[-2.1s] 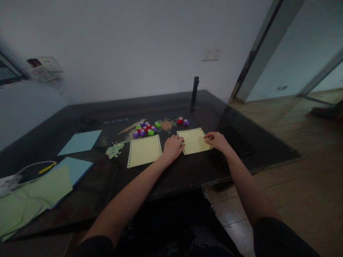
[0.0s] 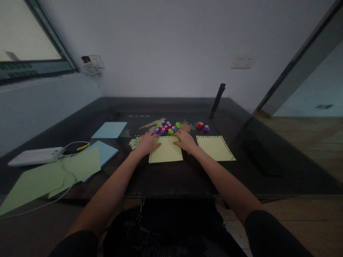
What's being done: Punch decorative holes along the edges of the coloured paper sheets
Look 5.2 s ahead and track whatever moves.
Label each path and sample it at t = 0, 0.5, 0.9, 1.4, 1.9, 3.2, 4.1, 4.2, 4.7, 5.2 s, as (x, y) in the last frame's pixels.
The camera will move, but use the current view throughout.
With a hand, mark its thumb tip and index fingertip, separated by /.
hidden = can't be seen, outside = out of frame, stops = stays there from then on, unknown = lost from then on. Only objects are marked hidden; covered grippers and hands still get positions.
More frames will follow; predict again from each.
yellow paper sheet with punched edges: (166, 149) (166, 149) (166, 149) (169, 138) (172, 138) (151, 119) (154, 119) (155, 120) (166, 124) (171, 127)
small green craft punch: (178, 126) (178, 126) (178, 126) (178, 126) (178, 126) (178, 126) (178, 125) (178, 125) (193, 138) (194, 139)
left hand: (161, 143)/(159, 137) (161, 143)/(160, 136) (160, 143)/(160, 136) (159, 134)/(161, 130) (165, 142)/(165, 144) (151, 128)/(151, 134) (156, 131)/(155, 132) (157, 132)/(156, 132) (165, 137)/(164, 138) (169, 140)/(167, 139)
right hand: (174, 143)/(173, 136) (176, 140)/(174, 137) (178, 138)/(175, 135) (182, 128)/(183, 126) (184, 125)/(185, 124) (181, 124)/(181, 123) (176, 127)/(178, 125) (177, 127)/(178, 125) (192, 142)/(191, 134) (196, 137)/(194, 135)

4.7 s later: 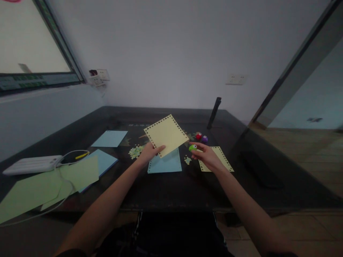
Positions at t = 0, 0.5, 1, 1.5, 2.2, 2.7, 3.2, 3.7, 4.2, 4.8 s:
yellow paper sheet with punched edges: (167, 135) (170, 137) (172, 138) (174, 140) (175, 142) stops
left hand: (165, 147)/(164, 148) (169, 150)/(167, 149) (170, 152)/(169, 151) (172, 154)/(171, 151) (174, 155)/(173, 145) stops

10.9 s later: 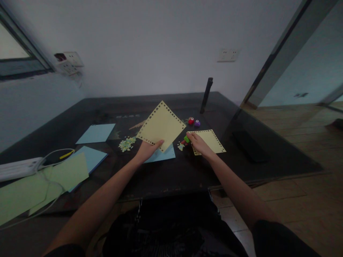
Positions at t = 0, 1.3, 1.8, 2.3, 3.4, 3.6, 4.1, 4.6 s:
yellow paper sheet with punched edges: (161, 127) (161, 129) (162, 130) (165, 131) (176, 127) (181, 125) (209, 130) (208, 144)
small green craft punch: (187, 139) (200, 121) stops
left hand: (162, 141)/(160, 132) (163, 141)/(163, 141) (163, 142)/(164, 137) (164, 141)/(163, 139) (164, 134)/(163, 137) (169, 133)/(165, 132) (195, 135)/(195, 134) (195, 148)/(197, 149)
right hand: (186, 132)/(187, 139) (197, 121)/(198, 122) (201, 120)/(202, 118) (200, 120)/(201, 119) (190, 126)/(192, 126) (195, 124)/(197, 124) (220, 129)/(221, 128) (217, 141)/(217, 139)

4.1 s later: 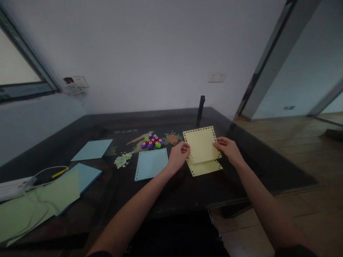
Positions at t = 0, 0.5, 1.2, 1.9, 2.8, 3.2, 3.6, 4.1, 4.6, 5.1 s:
yellow paper sheet with punched edges: (202, 145) (204, 159) (204, 161) (203, 161) (203, 160) (201, 160) stops
left hand: (189, 150)/(189, 149) (190, 163)/(192, 163) (190, 165)/(191, 162) (189, 164)/(191, 162) (200, 171)/(202, 168) (202, 176)/(206, 171) (201, 173)/(205, 171) (200, 173)/(205, 171) (200, 173)/(205, 171) (174, 156)/(177, 153)
right hand: (212, 144)/(214, 142) (211, 155)/(212, 153) (212, 157)/(211, 153) (211, 157)/(210, 151) (210, 150)/(208, 149) (195, 146)/(195, 146) (195, 147)/(195, 147) (199, 144)/(199, 144) (200, 145)/(200, 145) (188, 142)/(184, 142)

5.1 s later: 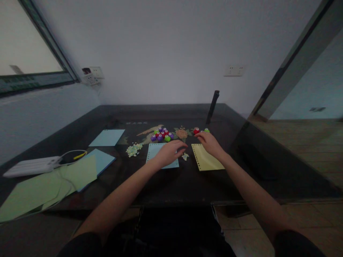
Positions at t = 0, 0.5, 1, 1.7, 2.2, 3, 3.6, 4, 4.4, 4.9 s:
blue paper sheet with punched edges: (162, 156) (162, 156) (162, 156) (163, 157) (166, 146) (168, 141) (175, 133) (194, 129) stops
left hand: (184, 151)/(187, 148) (162, 150)/(161, 143) (162, 151)/(160, 143) (161, 149)/(161, 142) (159, 141)/(158, 138) (159, 140)/(158, 142) (155, 137)/(156, 138) (151, 138)/(152, 135) (158, 136)/(158, 133) (155, 140)/(154, 135)
right hand: (199, 138)/(194, 138) (171, 149)/(171, 143) (171, 149)/(171, 143) (173, 145)/(174, 143) (178, 136)/(180, 135) (177, 144)/(178, 146) (182, 138)/(184, 140) (197, 139)/(197, 137) stops

